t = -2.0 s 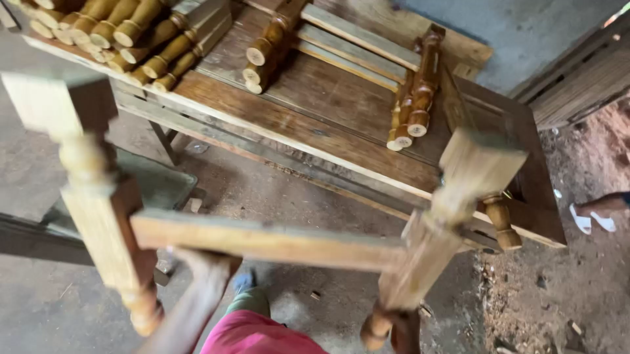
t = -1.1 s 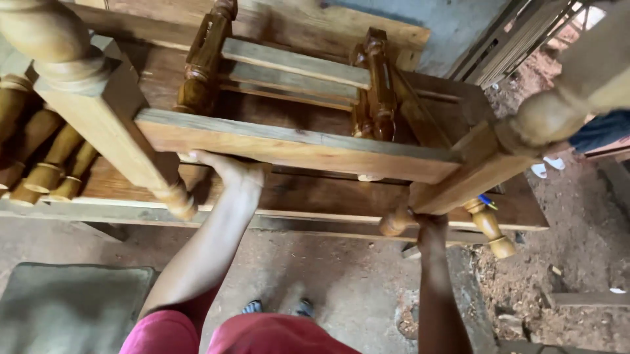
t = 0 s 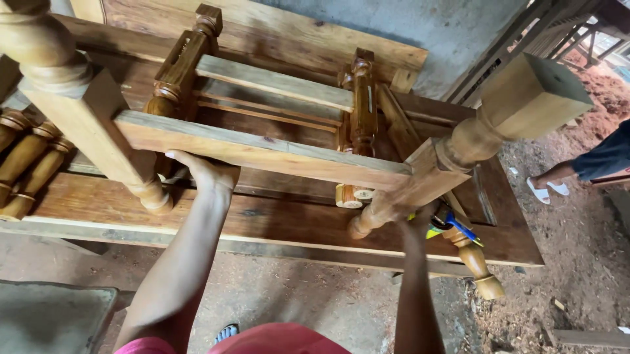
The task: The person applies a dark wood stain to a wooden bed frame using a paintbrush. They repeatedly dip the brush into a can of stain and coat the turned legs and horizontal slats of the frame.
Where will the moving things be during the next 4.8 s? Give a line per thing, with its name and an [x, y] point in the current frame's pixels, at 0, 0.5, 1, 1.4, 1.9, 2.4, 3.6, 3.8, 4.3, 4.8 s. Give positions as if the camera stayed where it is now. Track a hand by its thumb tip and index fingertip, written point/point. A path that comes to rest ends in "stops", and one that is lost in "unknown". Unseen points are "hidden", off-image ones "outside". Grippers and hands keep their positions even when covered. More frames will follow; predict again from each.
wooden bed frame section with two large turned legs and a crossbar: [266, 152] [265, 139] [277, 143] [270, 140] [278, 133] [279, 139] [241, 135] [240, 137] [247, 132] [242, 131]
paintbrush with blue and yellow handle: [456, 222] [456, 222] [456, 222] [456, 222] [456, 222] [456, 222] [456, 222] [453, 213] [460, 217] [591, 248]
left hand: [156, 139]/[189, 143] [199, 151]/[192, 153] [184, 92]/[168, 96] [202, 96]/[188, 97] [356, 165]/[333, 143] [356, 164]/[339, 144] [327, 110]/[285, 133] [325, 108]/[282, 129] [327, 106]/[285, 125] [321, 107]/[290, 122]
right hand: [392, 209]/[413, 189] [458, 165]/[447, 153] [455, 169]/[448, 160] [450, 167]/[438, 155] [452, 144]/[503, 140] [402, 180]/[435, 176] [460, 218]/[446, 221] [456, 213]/[444, 216] [453, 215]/[447, 218] [526, 218]/[537, 222]

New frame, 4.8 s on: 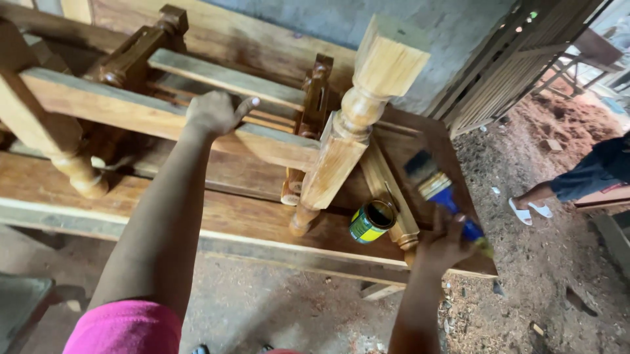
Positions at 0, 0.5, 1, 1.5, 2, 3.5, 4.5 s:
wooden bed frame section with two large turned legs and a crossbar: [172, 120] [171, 106] [175, 102] [172, 102] [175, 102] [174, 98] [171, 95]
paintbrush with blue and yellow handle: [444, 199] [359, 98] [272, 55] [274, 68] [372, 52] [464, 65] [369, 101]
left hand: [253, 100]/[229, 118] [256, 92]/[230, 108] [257, 86]/[238, 104] [258, 85]/[239, 101] [262, 87]/[240, 103] [260, 86]/[239, 102] [254, 81]/[234, 99]
right hand: [457, 216]/[467, 220] [377, 163]/[380, 164] [363, 155]/[361, 155] [376, 156]/[382, 160] [452, 110]/[478, 115] [480, 95]/[510, 92] [358, 144]/[357, 138]

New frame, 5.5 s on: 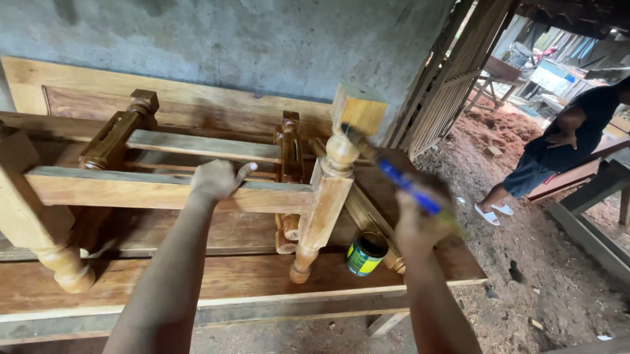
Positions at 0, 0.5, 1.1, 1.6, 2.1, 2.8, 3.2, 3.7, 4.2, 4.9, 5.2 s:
wooden bed frame section with two large turned legs and a crossbar: [175, 191] [166, 182] [155, 158] [160, 159] [162, 157] [160, 157] [161, 157] [161, 158] [165, 157] stops
paintbrush with blue and yellow handle: [392, 173] [463, 173] [402, 120] [389, 117] [379, 124] [387, 134] [375, 129] [396, 97] [389, 60] [403, 70] [389, 83]
left hand: [251, 166]/[232, 182] [248, 169]/[226, 175] [243, 147]/[232, 158] stops
right hand: [398, 192]/[407, 190] [491, 190]/[500, 185] [430, 117]/[429, 125] [402, 118]/[411, 123] [395, 134]/[402, 133] [403, 143]/[410, 141] [389, 136]/[396, 137] [414, 72]/[418, 80] [410, 39]/[412, 48] [428, 47]/[429, 57] [413, 64]/[416, 72]

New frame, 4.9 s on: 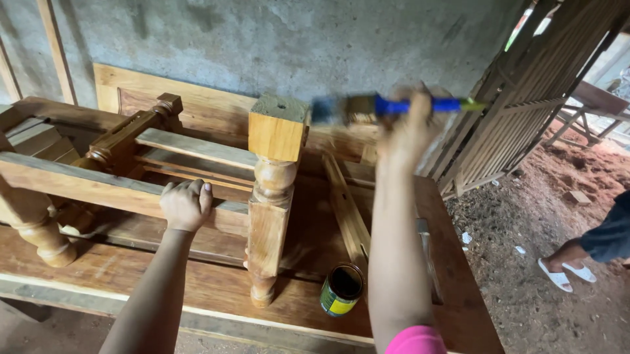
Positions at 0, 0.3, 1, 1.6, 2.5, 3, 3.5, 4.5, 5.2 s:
wooden bed frame section with two large turned legs and a crossbar: [116, 193] [117, 194] [123, 207] [142, 247] [152, 253] [158, 253] [156, 252] stops
paintbrush with blue and yellow handle: [386, 106] [366, 124] [394, 136] [226, 141] [281, 216] [256, 218] [255, 244] [247, 167] [185, 209]
left hand: [209, 185]/[202, 195] [207, 184]/[202, 194] [229, 234]/[206, 213] [256, 273]/[232, 255] [259, 287]/[246, 262] [261, 289]/[249, 264] [262, 286]/[248, 260] [262, 284]/[239, 266] [259, 282]/[246, 259]
right hand: [422, 76]/[426, 89] [398, 100]/[406, 110] [440, 124]/[452, 129] [214, 124]/[218, 102] [264, 229]/[266, 230] [242, 222]/[248, 230] [235, 250]/[235, 254] [236, 157]/[250, 141] [156, 185]/[177, 216]

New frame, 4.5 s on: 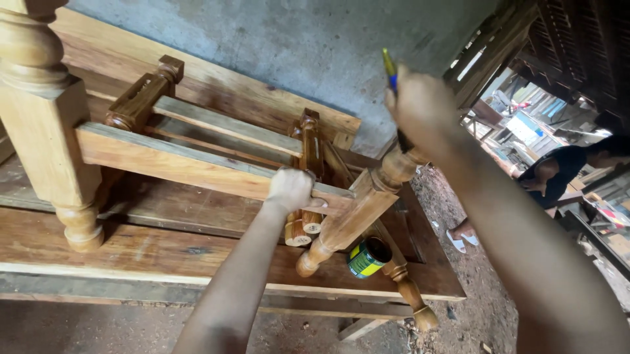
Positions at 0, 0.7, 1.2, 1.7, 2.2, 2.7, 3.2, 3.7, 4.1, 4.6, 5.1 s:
paintbrush with blue and yellow handle: [397, 100] [373, 124] [386, 185] [397, 184] [415, 196] [372, 159] [406, 203] [386, 160] [459, 178] [396, 180] [375, 177]
left hand: [324, 204]/[300, 189] [320, 202]/[303, 185] [322, 203]/[305, 184] [320, 201]/[302, 178] [322, 197]/[303, 180] [318, 194]/[301, 178] [320, 194]/[300, 175] [317, 192]/[298, 171] [315, 185]/[296, 170] [317, 191]/[295, 170] [317, 191]/[295, 168]
right hand: [393, 90]/[403, 80] [352, 101]/[350, 129] [371, 198]/[370, 203] [384, 202]/[378, 195] [404, 213]/[399, 206] [351, 165]/[351, 168] [398, 212]/[396, 214] [383, 173]/[387, 167] [466, 176]/[478, 185] [388, 186]/[390, 186] [367, 189]/[360, 187]

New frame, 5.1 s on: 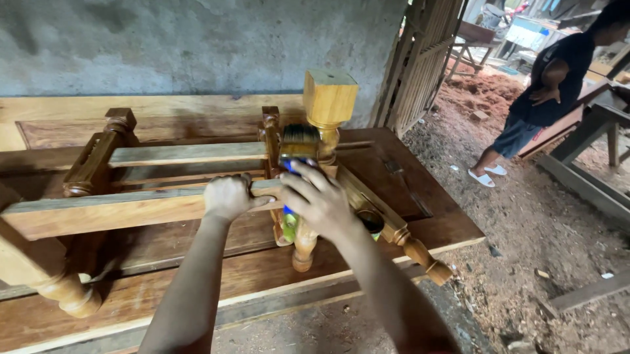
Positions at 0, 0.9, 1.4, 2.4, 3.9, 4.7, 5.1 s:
wooden bed frame section with two large turned legs and a crossbar: [157, 206] [158, 204] [154, 204] [155, 205] [148, 213] [165, 199] [184, 182]
paintbrush with blue and yellow handle: [294, 175] [295, 183] [348, 175] [370, 201] [410, 166] [266, 116] [272, 106]
left hand: [269, 205]/[243, 189] [266, 201]/[241, 187] [268, 203]/[243, 189] [271, 208]/[246, 195] [260, 204]/[238, 200] [244, 178]/[233, 188] [250, 163]/[241, 171]
right hand: [289, 190]/[283, 189] [284, 203]/[281, 206] [342, 192]/[343, 193] [360, 211]/[371, 204] [420, 161]/[428, 164] [250, 90]/[244, 91] [253, 93]/[245, 90]

